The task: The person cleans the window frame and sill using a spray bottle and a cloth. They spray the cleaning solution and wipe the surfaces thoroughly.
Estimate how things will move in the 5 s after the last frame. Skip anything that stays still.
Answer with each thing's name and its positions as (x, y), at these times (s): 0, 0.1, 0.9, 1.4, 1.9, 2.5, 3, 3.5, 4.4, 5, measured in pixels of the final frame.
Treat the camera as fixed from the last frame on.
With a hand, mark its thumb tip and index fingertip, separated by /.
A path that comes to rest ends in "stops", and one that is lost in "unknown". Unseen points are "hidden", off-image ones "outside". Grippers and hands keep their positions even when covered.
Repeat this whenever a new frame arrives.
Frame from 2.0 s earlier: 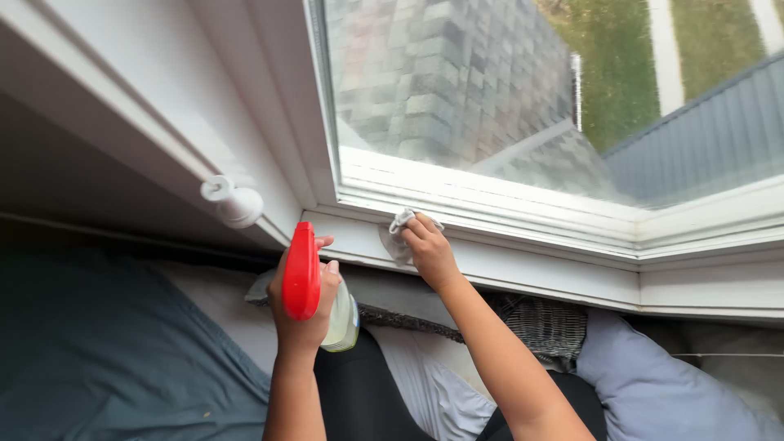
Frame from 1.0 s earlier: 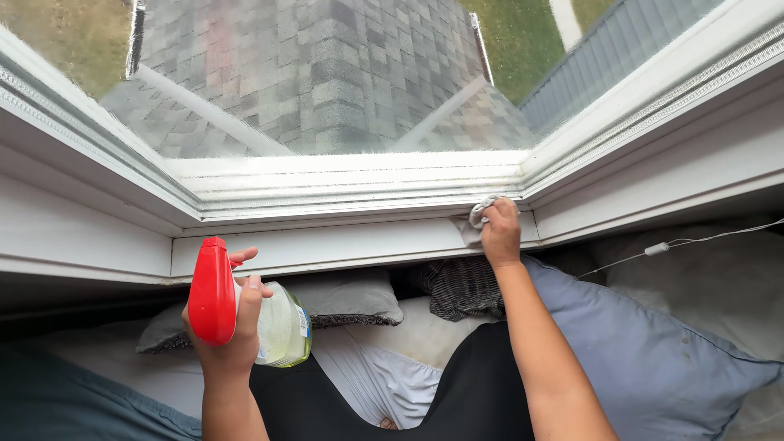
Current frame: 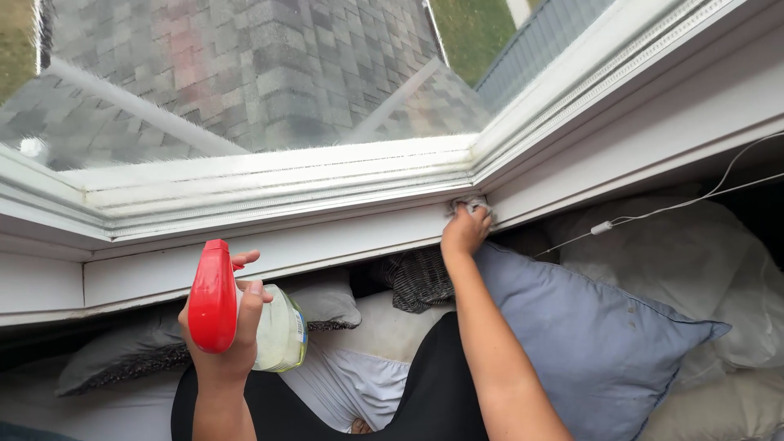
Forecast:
spray bottle with red trigger head: (214, 310) (225, 306) (344, 279) (341, 284) (329, 286) (340, 287) (335, 291) (335, 291) (345, 288) (359, 281)
white cleaning cloth: (470, 207) (444, 210) (427, 218) (463, 210) (415, 230) (422, 226) (425, 227) (433, 229) (465, 229) (472, 257)
left hand: (255, 284)/(246, 262) (265, 282)/(253, 259) (375, 269)/(369, 245) (372, 278)/(368, 256) (362, 278)/(358, 255) (370, 279)/(366, 254) (366, 281)/(362, 253) (366, 281)/(362, 255) (378, 278)/(378, 252) (390, 274)/(388, 249)
right hand: (462, 214)/(461, 208) (435, 220)/(435, 211) (426, 238)/(422, 221) (456, 220)/(465, 210) (434, 206)/(437, 206) (458, 220)/(473, 215) (448, 231)/(451, 226) (450, 223)/(483, 199) (491, 237)/(502, 209) (507, 231)/(524, 221)

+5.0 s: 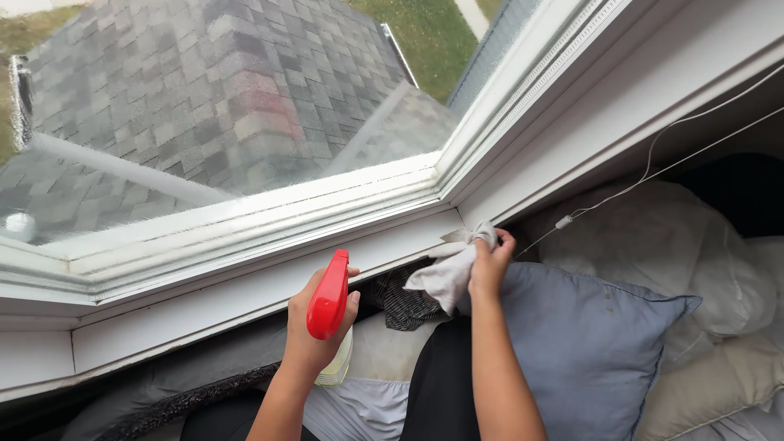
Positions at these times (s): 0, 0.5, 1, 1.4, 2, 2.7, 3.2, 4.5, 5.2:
spray bottle with red trigger head: (327, 306) (341, 302) (351, 298) (353, 294) (354, 286) (359, 295) (343, 300) (301, 304) (285, 309)
white cleaning cloth: (452, 266) (437, 240) (435, 271) (439, 266) (449, 258) (445, 234) (446, 261) (418, 264) (407, 258)
left hand: (356, 295)/(352, 270) (370, 293)/(366, 270) (379, 288)/(376, 263) (381, 284)/(378, 262) (381, 281)/(378, 260) (386, 287)/(380, 264) (370, 289)/(364, 265) (327, 292)/(321, 273) (312, 294)/(303, 277)
right hand: (480, 235)/(495, 223) (436, 243)/(442, 224) (443, 251)/(462, 225) (448, 235)/(456, 206) (453, 236)/(456, 208) (448, 245)/(449, 213) (457, 238)/(463, 206) (436, 240)/(420, 213) (411, 254)/(396, 224)

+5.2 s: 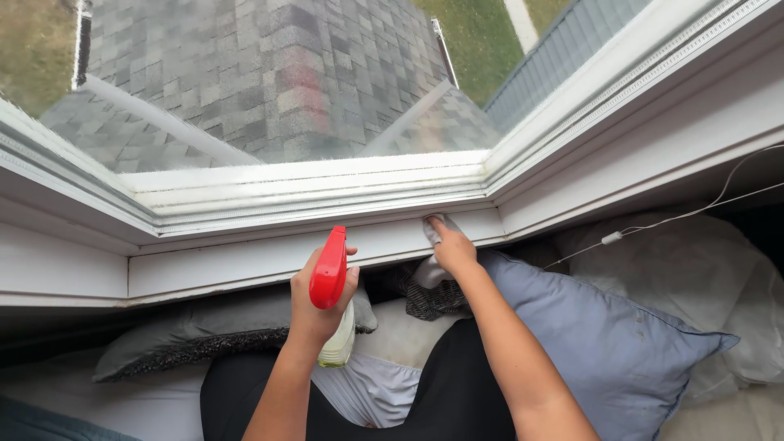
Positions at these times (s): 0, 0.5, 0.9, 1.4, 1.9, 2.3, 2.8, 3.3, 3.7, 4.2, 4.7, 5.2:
spray bottle with red trigger head: (328, 278) (331, 281) (316, 287) (321, 306) (322, 288) (300, 325) (314, 316) (360, 330) (304, 332) (289, 333) (271, 338) (271, 343)
white cleaning cloth: (432, 256) (417, 255) (420, 262) (416, 262) (400, 242) (422, 248) (400, 239) (407, 245) (365, 236) (382, 231) (453, 220) (460, 257)
left hand: (356, 269)/(350, 250) (356, 272)/(350, 252) (342, 276)/(337, 257) (344, 297)/(336, 278) (341, 283)/(329, 269) (320, 316)/(307, 299) (332, 311)/(321, 303) (376, 327)/(364, 319) (322, 319)/(309, 303) (311, 316)/(301, 301) (294, 321)/(286, 304) (296, 325)/(289, 307)
right hand: (438, 252)/(429, 220) (431, 251)/(411, 227) (430, 258)/(410, 229) (426, 259)/(408, 226) (411, 251)/(394, 219) (426, 241)/(421, 208) (413, 241)/(393, 214) (421, 245)/(402, 217) (380, 248)/(358, 222) (397, 244)/(376, 217) (457, 231)/(449, 203) (475, 232)/(475, 215)

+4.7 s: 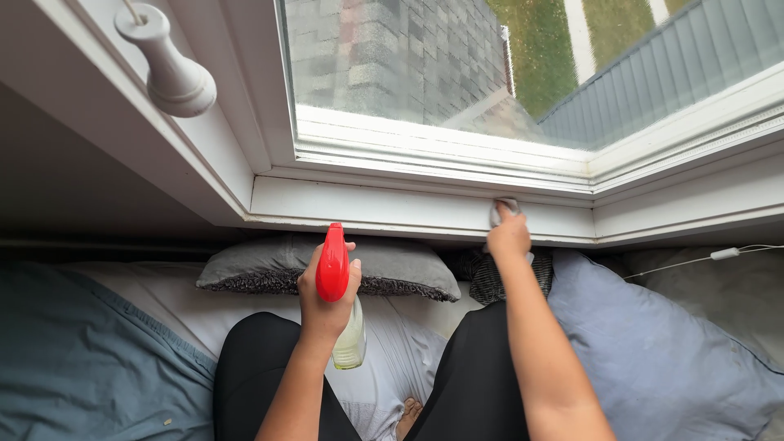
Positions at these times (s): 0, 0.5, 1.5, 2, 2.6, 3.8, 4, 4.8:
spray bottle with red trigger head: (332, 273) (329, 278) (315, 266) (295, 257) (286, 265) (300, 289) (293, 290) (280, 276)
white cleaning cloth: (497, 217) (493, 253) (427, 208) (416, 205) (382, 207) (346, 206) (363, 208) (406, 225)
left hand: (358, 263)/(351, 246) (355, 268)/(350, 250) (340, 258)/(331, 242) (318, 247)/(305, 231) (309, 250)/(296, 233) (318, 276)/(302, 262) (313, 275)/(299, 259) (302, 261)/(285, 242)
right hand: (499, 228)/(498, 200) (515, 234)/(519, 217) (439, 223)/(427, 197) (421, 219)/(411, 190) (394, 216)/(380, 188) (356, 214)/(333, 187) (378, 222)/(359, 190) (419, 221)/(403, 189)

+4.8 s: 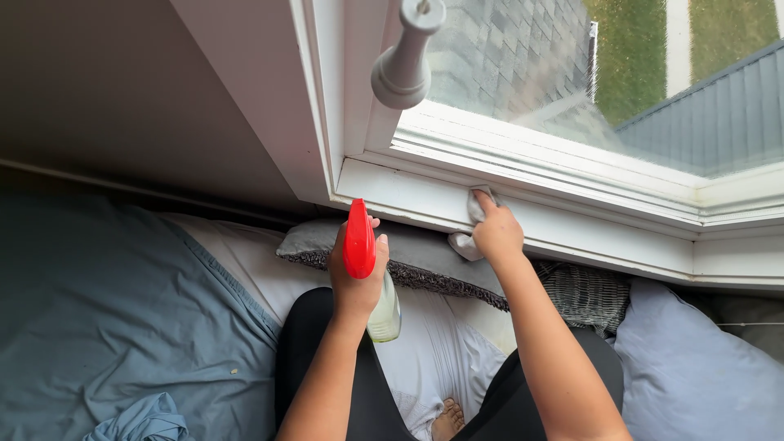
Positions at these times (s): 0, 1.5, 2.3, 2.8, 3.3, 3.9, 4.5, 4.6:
spray bottle with red trigger head: (359, 250) (353, 252) (350, 245) (342, 253) (338, 248) (332, 263) (341, 264) (342, 267)
white cleaning cloth: (472, 225) (424, 191) (400, 215) (411, 214) (389, 214) (392, 217) (373, 202) (391, 217)
left hand: (382, 240)/(369, 218) (375, 240)/(362, 219) (374, 233)/(364, 216) (367, 241)/(353, 223) (360, 238)/(341, 222) (356, 248)/(338, 229) (366, 250)/(352, 234) (368, 252)/(357, 235)
right hand: (486, 224)/(476, 189) (388, 189)/(363, 157) (399, 191)/(382, 155) (397, 186)/(358, 166) (390, 197)/(352, 177) (383, 190)/(343, 174) (373, 184)/(342, 161) (379, 173)/(360, 155)

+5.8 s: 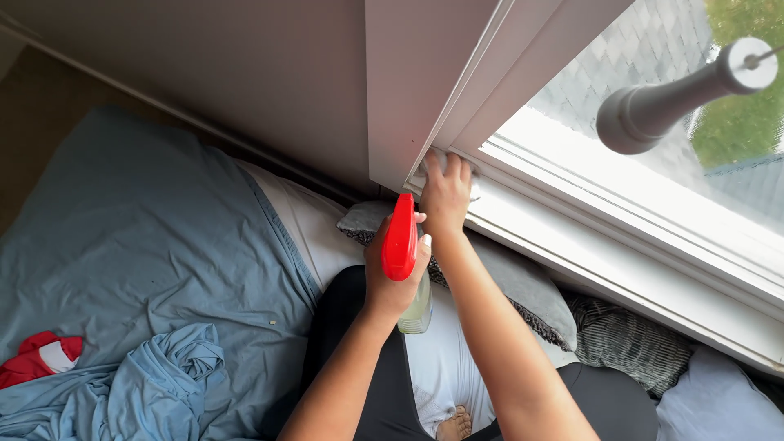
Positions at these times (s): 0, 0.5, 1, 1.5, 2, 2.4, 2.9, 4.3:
white cleaning cloth: (472, 191) (418, 170) (419, 161) (420, 164) (423, 161) (441, 173) (443, 173) (454, 169)
left hand: (427, 241)/(418, 216) (431, 242)/(421, 219) (429, 242)/(421, 218) (429, 240)/(422, 218) (428, 231)/(421, 209) (440, 246)/(434, 222) (443, 244)/(438, 220) (435, 241)/(430, 216)
right hand: (429, 177)/(431, 152) (432, 182)/(426, 156) (437, 181)/(426, 151) (433, 183)/(424, 155) (442, 170)/(434, 148) (459, 191)/(446, 162) (459, 183)/(448, 158) (459, 181)/(458, 154)

